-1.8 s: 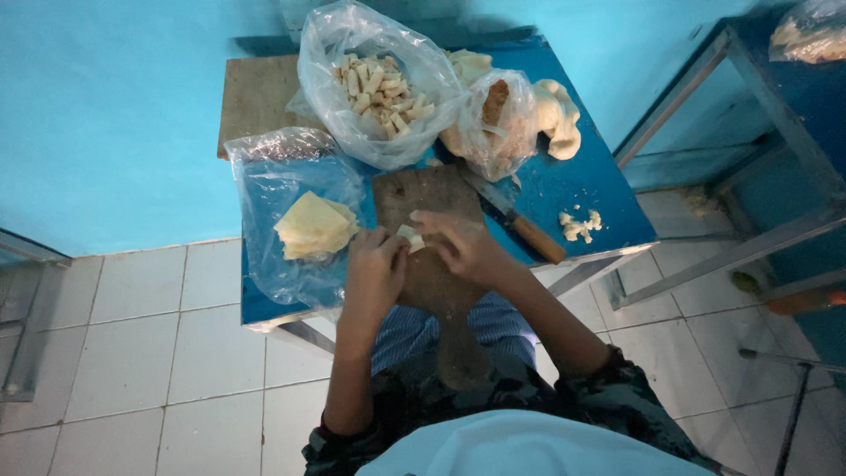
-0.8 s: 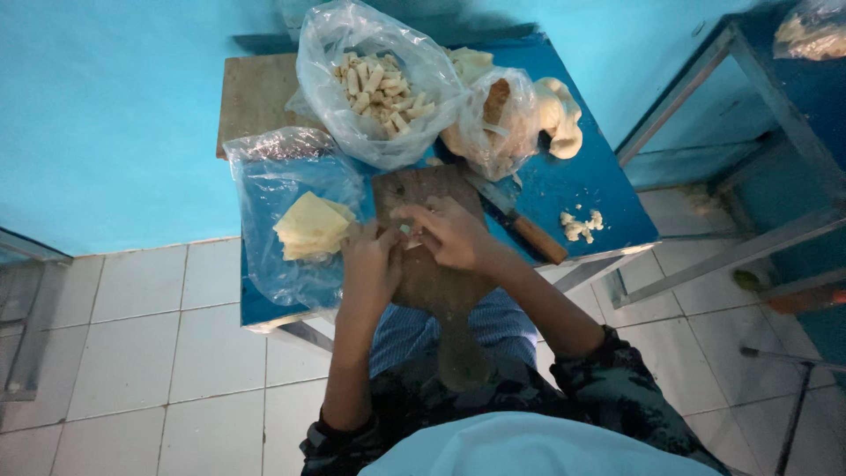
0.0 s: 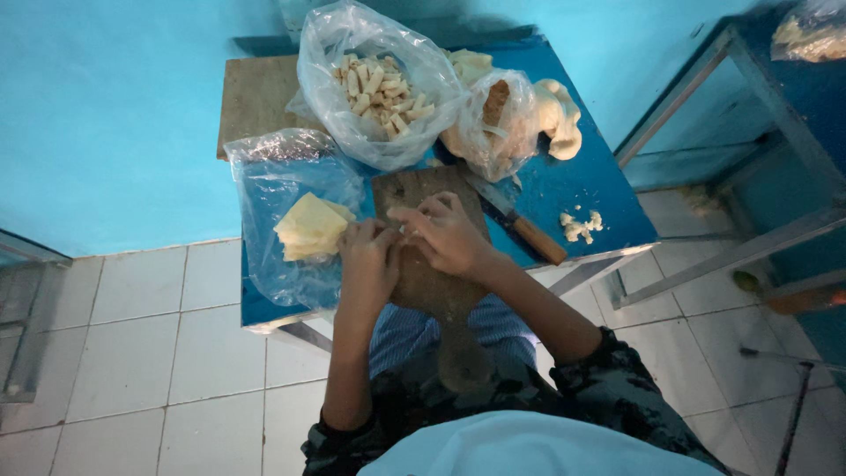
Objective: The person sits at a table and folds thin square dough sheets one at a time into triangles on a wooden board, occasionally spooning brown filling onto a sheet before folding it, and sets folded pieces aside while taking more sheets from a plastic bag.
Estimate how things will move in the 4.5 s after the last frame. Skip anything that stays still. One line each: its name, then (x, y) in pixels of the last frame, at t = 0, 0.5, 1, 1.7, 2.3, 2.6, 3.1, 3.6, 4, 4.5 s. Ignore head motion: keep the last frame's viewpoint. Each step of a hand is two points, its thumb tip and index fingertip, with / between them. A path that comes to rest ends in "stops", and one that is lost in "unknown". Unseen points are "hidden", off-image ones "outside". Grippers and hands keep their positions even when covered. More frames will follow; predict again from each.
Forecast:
thin dough sheet: hidden hidden hidden hidden (383, 234) (438, 255) (433, 267) (434, 265) stops
left hand: (398, 245)/(399, 234) (387, 240)/(386, 217) (381, 240)/(369, 215) (320, 233)/(316, 215) (381, 234)/(370, 238) (441, 266)/(436, 255) (428, 260)/(431, 249) stops
right hand: (413, 243)/(393, 210) (421, 241)/(393, 202) (408, 226)/(407, 169) (443, 198)/(462, 133) (450, 259)/(459, 219) (450, 256)/(467, 216) (444, 264)/(456, 220) (443, 271)/(460, 222) (453, 255)/(461, 217) (444, 271)/(457, 221)

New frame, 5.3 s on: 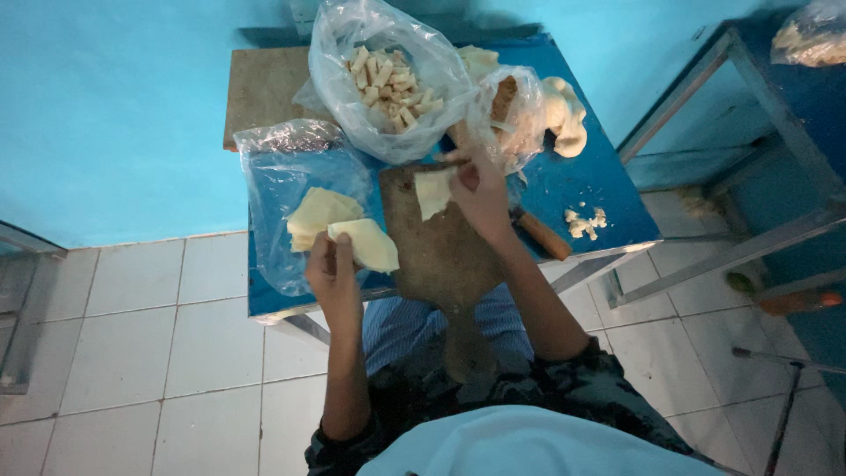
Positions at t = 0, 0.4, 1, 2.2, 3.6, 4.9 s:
torn dough sheet: (432, 193) (443, 206) (439, 205) (433, 202) (430, 204) (432, 212)
thin dough sheet: (366, 245) (373, 246) (425, 255) (450, 274) stops
left hand: (342, 237)/(351, 241) (351, 238)/(358, 240) (418, 249)/(416, 244) (450, 240)/(435, 216) (420, 226)/(420, 218) (424, 208)/(423, 194)
right hand: (448, 177)/(451, 156) (467, 205)/(472, 174) (456, 197)/(452, 174) (433, 193)/(421, 164) (434, 204)/(429, 170) (444, 212)/(443, 176)

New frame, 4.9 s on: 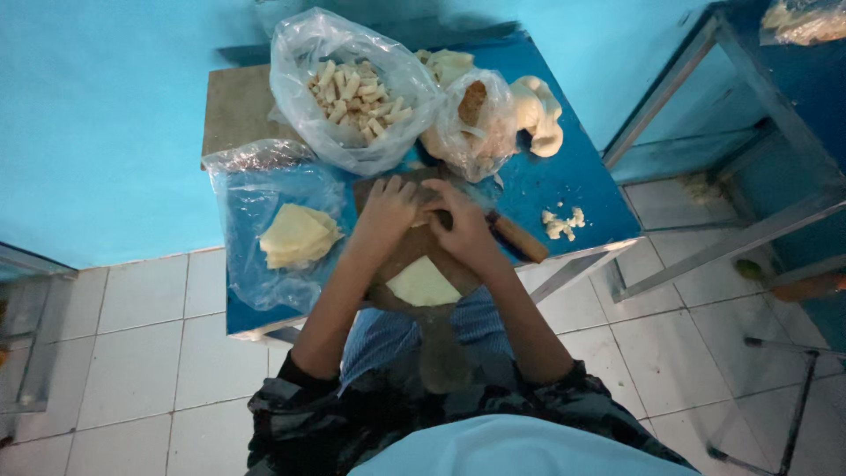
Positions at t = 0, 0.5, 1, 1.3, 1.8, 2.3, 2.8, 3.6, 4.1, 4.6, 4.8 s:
torn dough sheet: (419, 217) (416, 216) (413, 216) (413, 215) (407, 211) (404, 211) (412, 201) (412, 211) stops
small dough scrap: hidden hidden hidden hidden hidden (374, 192) (417, 218) (497, 56) stops
left hand: (412, 213)/(411, 200) (403, 211)/(405, 203) (400, 217)/(407, 201) (401, 208)/(403, 197) (395, 189)/(391, 186) (367, 188)/(364, 189) (404, 217)/(412, 215) (395, 231)/(394, 215) (400, 224)/(391, 208) (390, 225)/(386, 217) (381, 231)/(374, 237)
right hand: (430, 217)/(426, 181) (428, 219)/(426, 183) (428, 219)/(424, 184) (426, 221)/(420, 184) (424, 220)/(420, 187) (423, 215)/(422, 193) (426, 216)/(423, 176) (424, 213)/(408, 183) (416, 200)/(399, 170) (433, 246)/(429, 215) (422, 315)/(409, 270)

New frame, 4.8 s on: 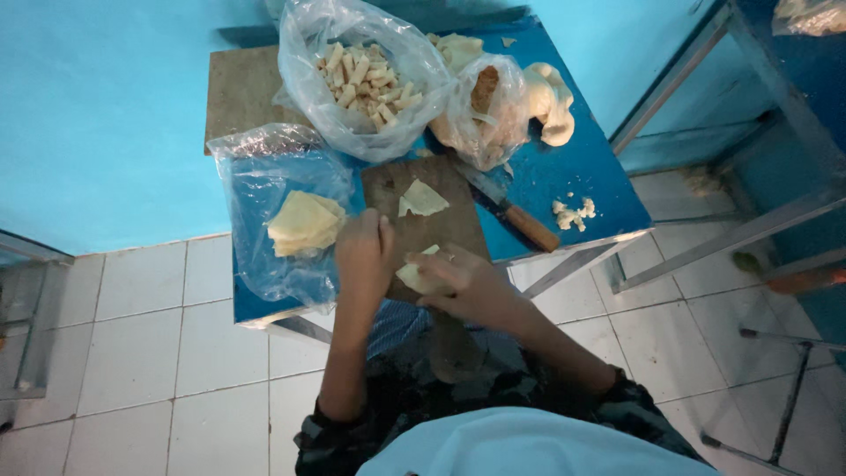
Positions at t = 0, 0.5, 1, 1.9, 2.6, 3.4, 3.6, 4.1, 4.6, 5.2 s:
thin dough sheet: hidden hidden hidden (413, 200) (423, 220) stops
thin dough sheet: hidden hidden hidden (436, 273) (436, 273) (436, 273) (433, 271) (448, 267) (432, 224) (427, 233)
thin dough sheet: (419, 271) (441, 258) (429, 262) (363, 256) (380, 249) (411, 256) (378, 250) (368, 246) (370, 243) (372, 240)
left hand: (385, 220)/(379, 226) (427, 258)/(417, 253) (424, 260)/(419, 251) (363, 252)/(354, 244) (359, 254)/(367, 243) (410, 259)/(408, 251) (367, 253)/(365, 253) (399, 249)/(372, 229) (408, 224)/(410, 219) (367, 245)/(376, 225)
right hand: (427, 304)/(414, 259) (456, 243)/(460, 206) (454, 257)/(460, 215) (430, 214)/(419, 181) (435, 238)/(433, 216) (437, 263)/(449, 227) (438, 301)/(437, 257) (459, 258)/(462, 217) (464, 212)/(458, 199) (488, 244)/(465, 223)

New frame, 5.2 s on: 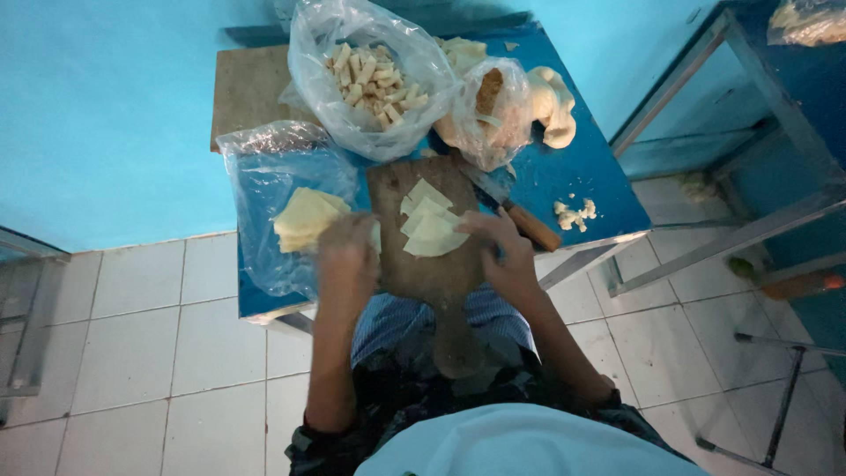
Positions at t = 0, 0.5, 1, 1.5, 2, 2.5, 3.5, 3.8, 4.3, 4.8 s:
thin dough sheet: hidden hidden hidden (455, 255) (441, 241) (435, 247) (428, 237) stops
thin dough sheet: (375, 238) (380, 237) (430, 266) (394, 269) hidden hidden (444, 260) (447, 279) (437, 277) (439, 267)
left hand: (368, 244)/(378, 224) (376, 237)/(367, 233) (424, 255)/(411, 226) (386, 253)/(377, 228) (425, 241)/(424, 233) (409, 269)/(418, 257) (428, 274)/(415, 253) (433, 282)/(435, 255) (417, 272)/(409, 255) (332, 220)/(326, 211)
right hand: (489, 245)/(467, 223) (451, 251)/(445, 234) (435, 259)/(445, 216) (467, 242)/(470, 209) (463, 240)/(463, 195) (469, 258)/(455, 237) (451, 266)/(460, 225) (454, 276)/(450, 221) (450, 269)/(454, 223) (461, 260)/(468, 224)

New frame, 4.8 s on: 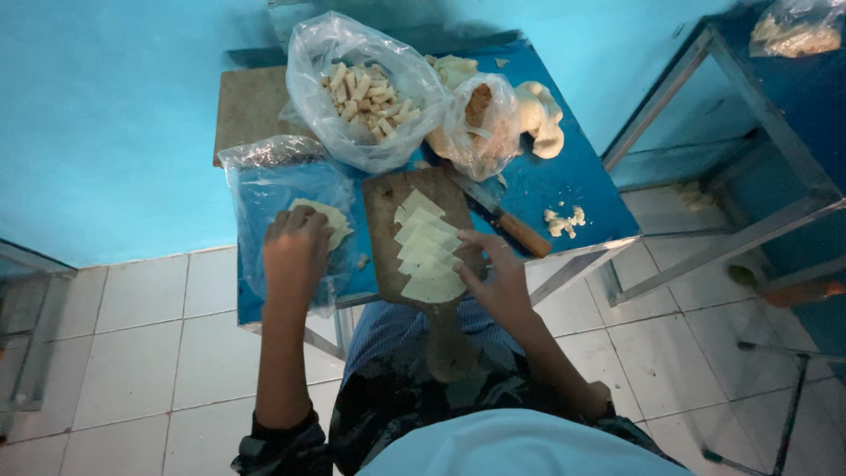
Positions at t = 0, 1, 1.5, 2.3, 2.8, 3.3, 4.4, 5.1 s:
thin dough sheet: hidden (433, 300) (435, 281) (439, 297) stops
left hand: (330, 232)/(325, 223) (434, 295)/(434, 270) (406, 292)/(417, 280) (398, 311)/(417, 297) stops
right hand: (457, 269)/(463, 234) (450, 304)/(448, 253) (460, 283)/(453, 261) (502, 276)/(492, 251) (593, 228)/(573, 214) (596, 239)/(576, 226) (600, 219)/(578, 217) (600, 229)/(581, 220)

